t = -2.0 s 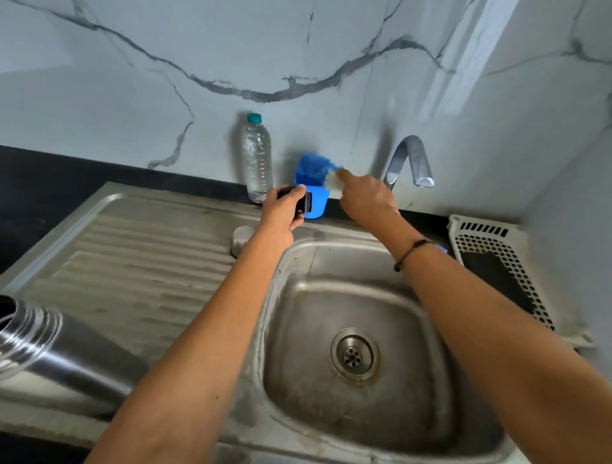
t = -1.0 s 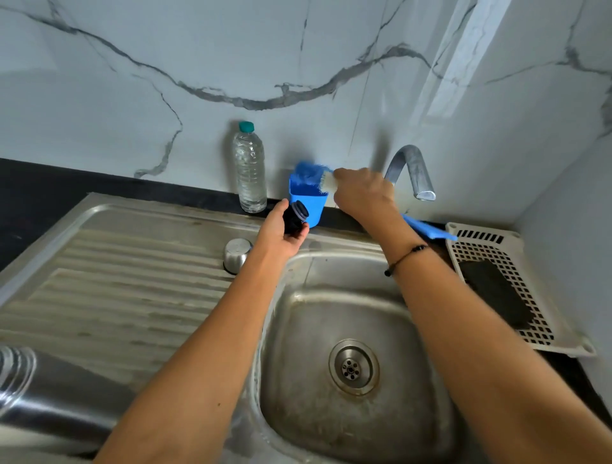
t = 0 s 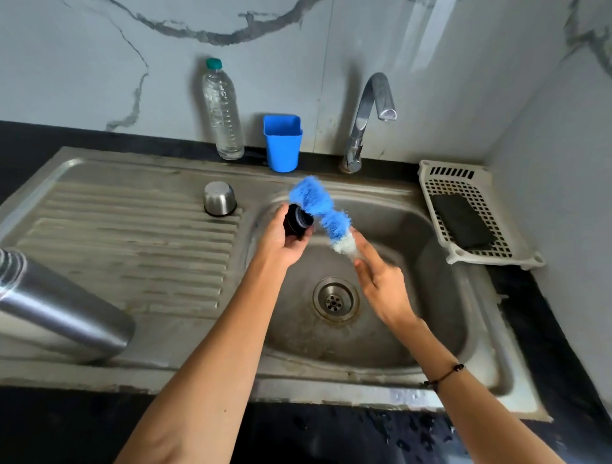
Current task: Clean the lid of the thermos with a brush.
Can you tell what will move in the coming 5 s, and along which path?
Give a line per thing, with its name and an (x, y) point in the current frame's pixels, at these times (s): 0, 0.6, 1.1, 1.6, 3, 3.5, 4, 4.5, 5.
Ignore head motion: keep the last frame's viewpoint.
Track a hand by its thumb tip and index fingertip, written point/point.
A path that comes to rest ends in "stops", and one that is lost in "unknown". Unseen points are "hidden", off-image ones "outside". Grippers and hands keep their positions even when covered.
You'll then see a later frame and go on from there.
black thermos stopper lid: (297, 220) (303, 217) (289, 216) (289, 209) (279, 213) (268, 209) (253, 193) (270, 198) (273, 210)
blue and white bottle brush: (345, 245) (353, 239) (338, 247) (334, 242) (325, 233) (334, 237) (329, 233) (329, 215) (324, 223)
left hand: (296, 203)/(300, 210) (302, 202)/(299, 210) (292, 202)/(288, 208) (290, 209)/(284, 195) (268, 196)/(283, 206) (271, 199)/(264, 196) (262, 199)/(240, 187) (279, 208)/(266, 184) (283, 212)/(265, 201)
right hand: (357, 258)/(354, 225) (363, 250)/(362, 221) (351, 258)/(347, 228) (346, 256)/(340, 225) (344, 249)/(336, 213) (350, 251)/(341, 219) (345, 249)/(336, 217) (346, 232)/(338, 196) (343, 237)/(333, 200)

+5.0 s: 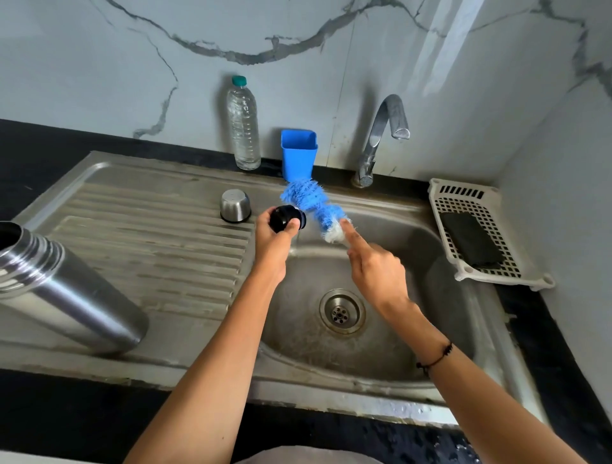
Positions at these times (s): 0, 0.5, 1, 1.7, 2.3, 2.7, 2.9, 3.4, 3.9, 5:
black thermos stopper lid: (287, 218) (294, 220) (299, 218) (293, 216) (298, 211) (299, 215) (292, 212) (297, 218) (305, 212) (298, 221)
blue and white bottle brush: (336, 232) (333, 237) (345, 237) (346, 243) (347, 244) (347, 242) (344, 250) (345, 253) (362, 244) (346, 250)
left hand: (296, 221)/(279, 210) (292, 215)/(293, 206) (288, 215)/(297, 209) (279, 198)/(298, 205) (279, 201)/(309, 204) (291, 198)/(308, 206) (280, 199)/(308, 206) (290, 197)/(314, 206) (287, 197)/(318, 208) (301, 224)/(301, 200)
right hand: (353, 247)/(346, 212) (350, 252)/(349, 214) (360, 252)/(362, 217) (358, 257)/(366, 223) (358, 259)/(365, 224) (358, 256)/(364, 224) (353, 263)/(357, 231) (356, 268)/(360, 233) (372, 258)/(376, 225) (359, 263)/(362, 228)

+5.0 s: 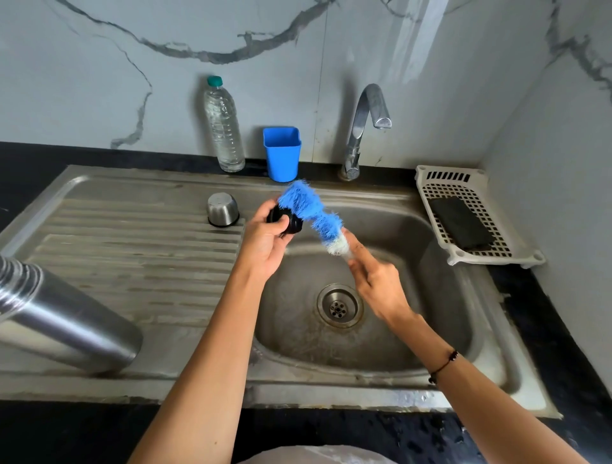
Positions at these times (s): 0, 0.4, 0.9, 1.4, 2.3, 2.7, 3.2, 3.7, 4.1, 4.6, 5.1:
black thermos stopper lid: (287, 220) (287, 214) (282, 215) (286, 223) (280, 212) (284, 209) (285, 219) (285, 214) (276, 226) (250, 223) (219, 238)
blue and white bottle brush: (338, 245) (341, 234) (337, 245) (331, 244) (339, 238) (343, 236) (335, 244) (344, 234) (325, 247) (299, 237) (275, 253)
left hand: (290, 223)/(288, 198) (282, 215)/(283, 195) (268, 203)/(289, 201) (288, 220)/(285, 200) (270, 202)/(288, 202) (267, 204)/(292, 204) (287, 214)/(283, 203) (292, 224)/(283, 196) (276, 217)/(272, 198) (236, 216)/(250, 219) (225, 249)/(211, 227)
right hand: (351, 257)/(351, 221) (356, 248)/(360, 213) (348, 258)/(348, 222) (347, 256)/(343, 220) (350, 250)/(349, 219) (354, 249)/(358, 216) (350, 256)/(347, 218) (360, 248)/(358, 212) (342, 257)/(336, 222) (311, 249)/(307, 218) (287, 264)/(280, 236)

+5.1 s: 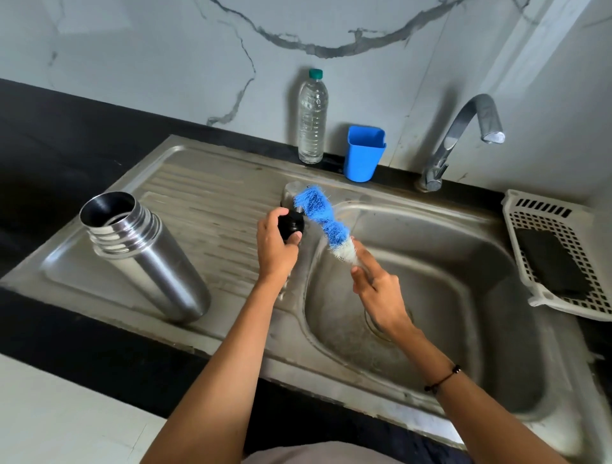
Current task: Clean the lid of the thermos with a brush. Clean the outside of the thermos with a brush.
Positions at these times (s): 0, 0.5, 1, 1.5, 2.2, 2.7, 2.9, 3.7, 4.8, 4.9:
black thermos stopper lid: (291, 224) (281, 228) stops
blue and white bottle brush: (344, 250) (339, 247) (342, 242) (396, 140) (379, 130) (395, 148) (386, 201) (305, 291) (450, 261) (455, 268)
stainless steel thermos body: (155, 263) (155, 263) (155, 263) (155, 263) (155, 263) (155, 263) (155, 263) (155, 263) (369, 258) (375, 264)
left hand: (295, 236)/(286, 212) (283, 241)/(271, 220) (283, 237)/(268, 212) (349, 178)/(343, 151) (352, 186)/(346, 164) (353, 195)/(346, 176) (345, 206)/(339, 187) (187, 284)/(128, 299) (358, 223)/(369, 236) (361, 227)/(381, 243)
right hand: (354, 263)/(353, 234) (348, 260)/(348, 232) (354, 255)/(354, 227) (411, 156)/(401, 130) (398, 122)/(398, 126) (412, 161)/(402, 145) (391, 218)/(386, 205) (315, 304)/(312, 313) (454, 276)/(441, 275) (457, 286)/(446, 274)

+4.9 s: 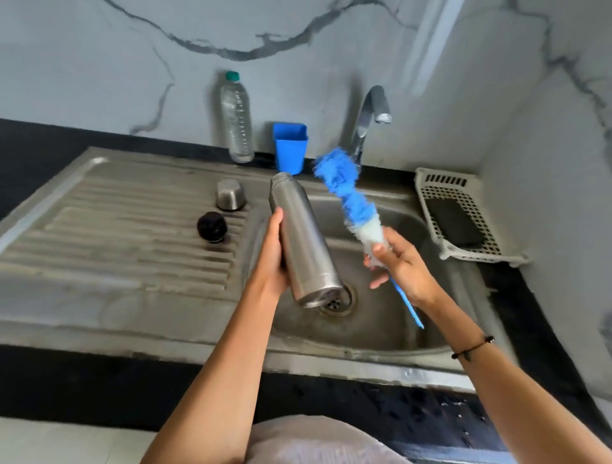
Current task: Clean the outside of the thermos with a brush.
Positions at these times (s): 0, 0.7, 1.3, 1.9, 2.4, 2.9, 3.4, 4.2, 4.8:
blue and white bottle brush: (368, 232) (349, 229) (350, 257) (350, 262) (352, 262) (347, 241) (346, 258) (335, 254) (340, 254)
stainless steel thermos body: (304, 241) (293, 252) (289, 257) (280, 247) (282, 248) (287, 262) (280, 254) (275, 245) (282, 241)
left hand: (285, 208)/(309, 223) (289, 220)/(317, 236) (284, 222)/(310, 235) (281, 207)/(317, 227) (285, 210)/(315, 228) (293, 217)/(314, 240) (287, 216)/(315, 231) (264, 210)/(302, 222) (271, 205)/(303, 215)
right hand: (371, 246)/(363, 238) (364, 248)/(351, 209) (357, 273)/(349, 234) (356, 275)/(348, 238) (358, 275)/(348, 236) (364, 256)/(348, 218) (353, 272)/(348, 236) (338, 265)/(337, 229) (343, 265)/(342, 229)

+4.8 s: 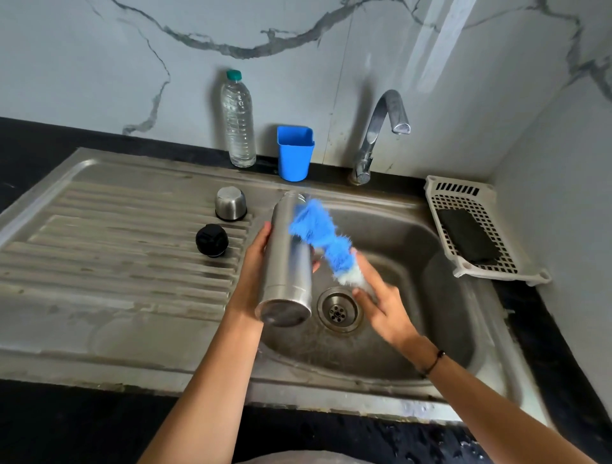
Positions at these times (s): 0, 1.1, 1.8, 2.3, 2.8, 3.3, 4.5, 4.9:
blue and white bottle brush: (351, 276) (349, 280) (359, 256) (356, 263) (353, 262) (351, 292) (348, 271) (350, 301)
stainless steel thermos body: (288, 260) (284, 265) (289, 264) (283, 259) (289, 255) (286, 255) (291, 251) (284, 245)
left hand: (277, 222)/(311, 230) (279, 226)/(312, 242) (293, 231)/(320, 243) (276, 219)/(318, 236) (278, 233)/(307, 244) (286, 232)/(304, 237) (281, 225)/(314, 235) (273, 233)/(295, 237)
right hand: (353, 286)/(355, 250) (348, 289)/(353, 254) (361, 271)/(367, 233) (357, 276)/(362, 239) (355, 279)/(355, 241) (352, 296)/(346, 259) (354, 283)/(352, 248) (350, 306)/(344, 270)

